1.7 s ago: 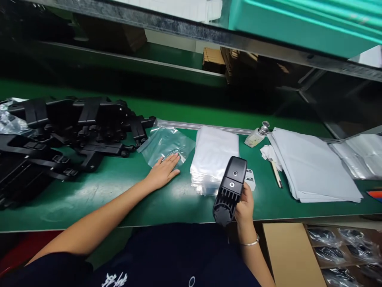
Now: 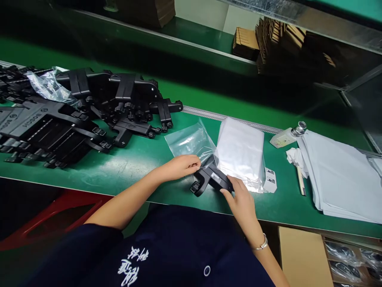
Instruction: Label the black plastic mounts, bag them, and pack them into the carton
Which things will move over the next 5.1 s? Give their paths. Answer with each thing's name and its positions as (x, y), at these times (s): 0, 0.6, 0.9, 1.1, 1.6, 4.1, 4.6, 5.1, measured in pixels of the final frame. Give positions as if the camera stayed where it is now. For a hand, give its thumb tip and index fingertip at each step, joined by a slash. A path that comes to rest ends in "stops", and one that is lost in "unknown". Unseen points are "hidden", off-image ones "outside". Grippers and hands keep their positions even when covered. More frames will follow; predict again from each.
black plastic mount: (211, 176) (219, 165) (205, 169) (206, 163) (198, 178) hidden hidden hidden
clear plastic bag: (190, 145) (198, 147) (211, 175) (213, 180) (206, 182) hidden hidden hidden
black plastic mount: hidden hidden hidden hidden hidden (106, 164) (140, 155) (205, 167)
left hand: (199, 167)/(196, 172) (217, 175)/(225, 172) (246, 224)/(252, 229) (226, 187)/(236, 188) (205, 174)/(207, 167) (157, 161)/(162, 151) (137, 161)/(138, 152) unknown
right hand: (222, 188)/(225, 176) (225, 179)/(229, 169) (217, 181)/(221, 165) (219, 179)/(221, 165) (223, 176)/(227, 159) unknown

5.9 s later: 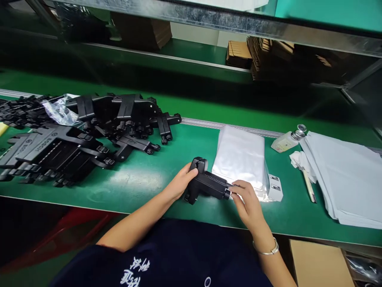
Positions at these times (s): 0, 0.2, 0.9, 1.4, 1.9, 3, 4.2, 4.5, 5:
black plastic mount: (207, 183) (211, 182) (205, 187) (201, 186) (205, 186) (209, 181) (196, 169) (196, 169) (222, 189)
left hand: (199, 169)/(201, 167) (201, 179)/(201, 166) (193, 195)/(197, 172) (188, 180)/(190, 167) (194, 186)/(192, 169) (194, 166)/(198, 163) (181, 152)/(194, 156) (180, 152)/(193, 156) (216, 191)/(218, 155)
right hand: (234, 193)/(230, 186) (231, 195)/(235, 175) (221, 196)/(228, 177) (231, 190)/(229, 183) (232, 189)/(228, 183) (230, 183)/(225, 180) (197, 195)/(197, 196) (198, 193)/(198, 190) unknown

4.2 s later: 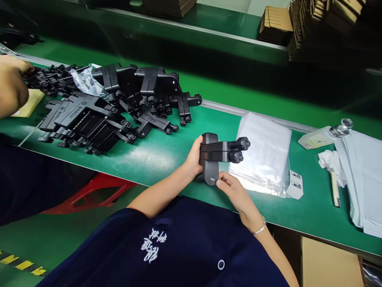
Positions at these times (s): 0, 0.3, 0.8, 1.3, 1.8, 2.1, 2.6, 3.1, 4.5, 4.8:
black plastic mount: (218, 154) (219, 154) (269, 180) (255, 178) (251, 174) (239, 169) (234, 174) hidden (254, 167) (254, 167)
white label sheet: (295, 184) (295, 184) (295, 184) (295, 184) (295, 184) (295, 184) (295, 184) (295, 184) (270, 190) (274, 184)
left hand: (202, 135)/(215, 141) (201, 135)/(214, 141) (240, 180)/(244, 143) (241, 171)/(246, 148) (223, 166)/(225, 149) (216, 156)/(223, 165) (219, 146)/(225, 151) unknown

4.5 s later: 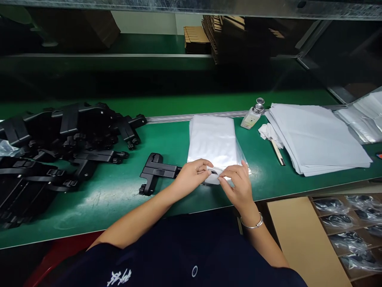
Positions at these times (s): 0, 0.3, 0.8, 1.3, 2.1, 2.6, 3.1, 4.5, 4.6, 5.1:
black plastic mount: (158, 171) (158, 171) (158, 171) (156, 179) (132, 181) (133, 181) (133, 181) (145, 180) (147, 180) (142, 181)
white label sheet: (215, 176) (217, 170) (252, 159) (259, 160) stops
small label sticker: (214, 171) (217, 172) (205, 171) (194, 170) (175, 179) (175, 179) (175, 179) (181, 177) (182, 177) (174, 178)
left hand: (210, 172)/(212, 169) (212, 173)/(213, 167) (185, 165)/(186, 145) (159, 175)/(164, 166) (163, 174)/(168, 167) (163, 174)/(168, 167) (163, 174)/(169, 167) (176, 190)/(180, 178) (176, 190)/(180, 178) (143, 178)/(150, 170)
right hand: (221, 176)/(220, 176) (227, 176)/(226, 177) (247, 162)/(259, 149) (201, 166)/(202, 171) (178, 174)/(180, 177) (178, 174)/(181, 178) (178, 174)/(180, 178) (186, 177)/(183, 165) (187, 177)/(183, 165) (180, 183)/(174, 170)

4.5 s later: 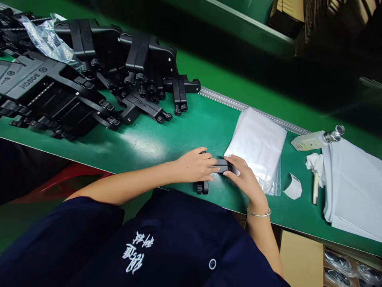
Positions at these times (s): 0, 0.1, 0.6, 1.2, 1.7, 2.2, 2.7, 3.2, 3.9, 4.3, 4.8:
black plastic mount: (213, 168) (213, 168) (208, 166) (270, 196) (276, 201) (300, 206) (291, 188) (280, 186) (218, 172) (229, 166) (227, 158)
small label sticker: (218, 169) (219, 169) (212, 166) hidden hidden hidden hidden hidden (220, 175) (231, 169) hidden
clear plastic bag: hidden hidden hidden (257, 150) (257, 150) (254, 147) (187, 126) (194, 121) (203, 137) (217, 140) (216, 143)
left hand: (211, 180)/(217, 170) (210, 180)/(217, 170) (190, 155)/(197, 150) (246, 158)/(244, 157) (246, 156)/(242, 157) (236, 147)/(230, 149) (204, 164)/(209, 150) (209, 149)/(211, 136) (203, 162)/(202, 163) (213, 172)/(217, 169) (230, 181)/(239, 179)
right hand: (224, 171)/(223, 157) (224, 171)/(223, 158) (216, 175)/(215, 159) (266, 200)/(279, 195) (270, 203)/(285, 198) (283, 207)/(284, 194) (286, 199)/(265, 183) (277, 196)/(259, 183) (220, 183)/(226, 172) (228, 174)/(234, 168) (229, 169)/(232, 163)

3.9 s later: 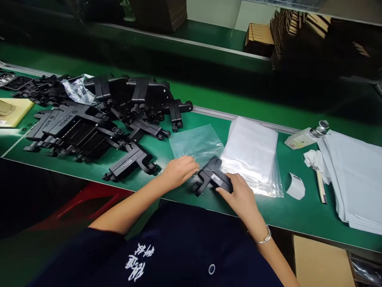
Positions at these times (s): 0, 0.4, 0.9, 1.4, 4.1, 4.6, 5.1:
black plastic mount: (213, 176) (222, 169) (220, 162) (219, 180) hidden hidden hidden
small label sticker: (217, 179) (227, 172) hidden hidden hidden hidden hidden
clear plastic bag: (196, 146) (209, 147) (207, 150) (228, 188) hidden hidden hidden
black plastic mount: (131, 162) (131, 162) (131, 162) (131, 162) (131, 162) (141, 154) (209, 168)
left hand: (198, 168)/(199, 170) (207, 175)/(212, 173) (222, 181)/(231, 179) (225, 184)/(238, 185) (216, 181)/(222, 174) (137, 162)/(135, 157) unknown
right hand: (218, 187)/(222, 176) (223, 177)/(230, 171) (224, 173)/(227, 168) unknown

